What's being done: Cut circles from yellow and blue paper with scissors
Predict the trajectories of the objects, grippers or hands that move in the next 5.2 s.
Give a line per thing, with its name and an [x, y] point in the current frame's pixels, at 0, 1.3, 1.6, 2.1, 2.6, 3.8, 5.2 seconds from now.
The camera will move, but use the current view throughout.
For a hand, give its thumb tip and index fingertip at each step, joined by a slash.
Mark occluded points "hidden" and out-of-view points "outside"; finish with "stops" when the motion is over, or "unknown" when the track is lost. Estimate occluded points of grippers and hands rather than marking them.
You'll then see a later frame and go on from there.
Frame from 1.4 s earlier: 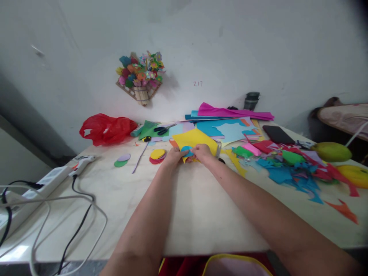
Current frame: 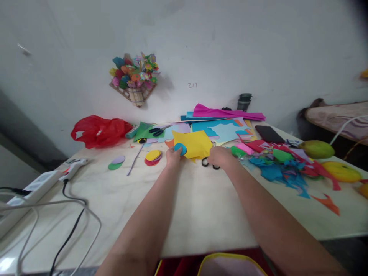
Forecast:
yellow paper sheet: [194, 143] [192, 145] [194, 145] [194, 146] [193, 145] [195, 137] [196, 135]
black-handled scissors: [211, 159] [206, 145] [205, 152] [205, 154] [204, 154] [198, 153] [198, 153]
right hand: [209, 161]/[211, 157] [202, 147]/[202, 145] [201, 154]/[207, 157] [202, 153]/[208, 159] [201, 152]/[204, 159] [195, 154]/[200, 159] [194, 154]/[199, 158]

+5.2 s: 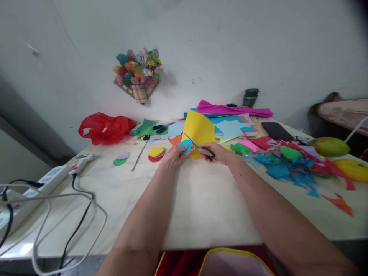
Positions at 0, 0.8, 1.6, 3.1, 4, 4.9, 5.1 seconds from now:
yellow paper sheet: [199, 132] [198, 134] [197, 135] [199, 142] [202, 145] stops
right hand: [197, 150]/[202, 154] [197, 152]/[203, 155] [198, 154]/[204, 156] stops

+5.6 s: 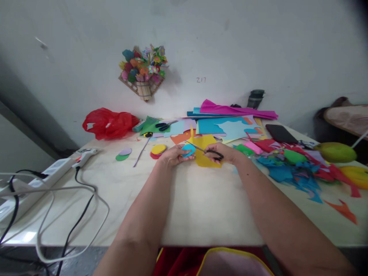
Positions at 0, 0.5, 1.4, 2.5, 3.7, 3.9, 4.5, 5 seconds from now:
blue paper circle: [189, 150] [189, 151] [191, 148] [196, 146] [191, 143] stops
black-handled scissors: [206, 151] [205, 152] [207, 153] [206, 155] [206, 152] [207, 152] [211, 145] [205, 146]
left hand: [191, 152]/[192, 150] [193, 153]/[192, 152] [196, 148]/[194, 148] [199, 145]/[197, 146] [196, 139]/[195, 143] [195, 140]/[194, 143] [193, 141]/[193, 142] [193, 141]/[192, 141]
right hand: [203, 158]/[206, 156] [202, 158]/[205, 158] [209, 157]/[209, 154] [198, 140]/[201, 145] [212, 158]/[212, 155] [211, 157]/[209, 154] [206, 148]/[205, 144] [198, 149]/[205, 153]

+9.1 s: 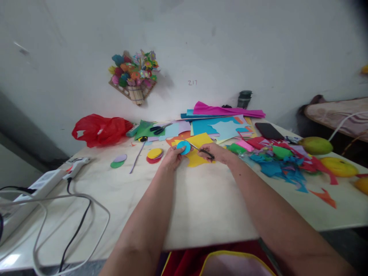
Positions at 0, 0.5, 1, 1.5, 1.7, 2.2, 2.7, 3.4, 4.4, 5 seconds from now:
blue paper circle: [183, 147] [184, 148] [184, 149] [185, 150] [185, 150] [191, 152] [194, 154] [191, 150] [186, 147] [187, 147]
black-handled scissors: [201, 150] [202, 151] [203, 151] [206, 148] [207, 148] [204, 159] [204, 159] [204, 159] [208, 146] [206, 149]
left hand: [187, 147]/[187, 146] [187, 148]/[187, 147] [188, 149]/[187, 148] [188, 149]/[188, 147] [189, 150]/[189, 149] [195, 153]/[195, 154] [198, 155]/[198, 155] [196, 147]/[196, 150] [191, 144]/[189, 146] [191, 146]/[191, 146]
right hand: [196, 154]/[200, 155] [197, 157]/[201, 156] [196, 158]/[202, 156] [198, 154]/[205, 154] [197, 153]/[206, 154] [201, 157]/[201, 156] [190, 149]/[196, 150] [197, 144]/[200, 146] [208, 152]/[204, 145] [200, 152]/[206, 154]

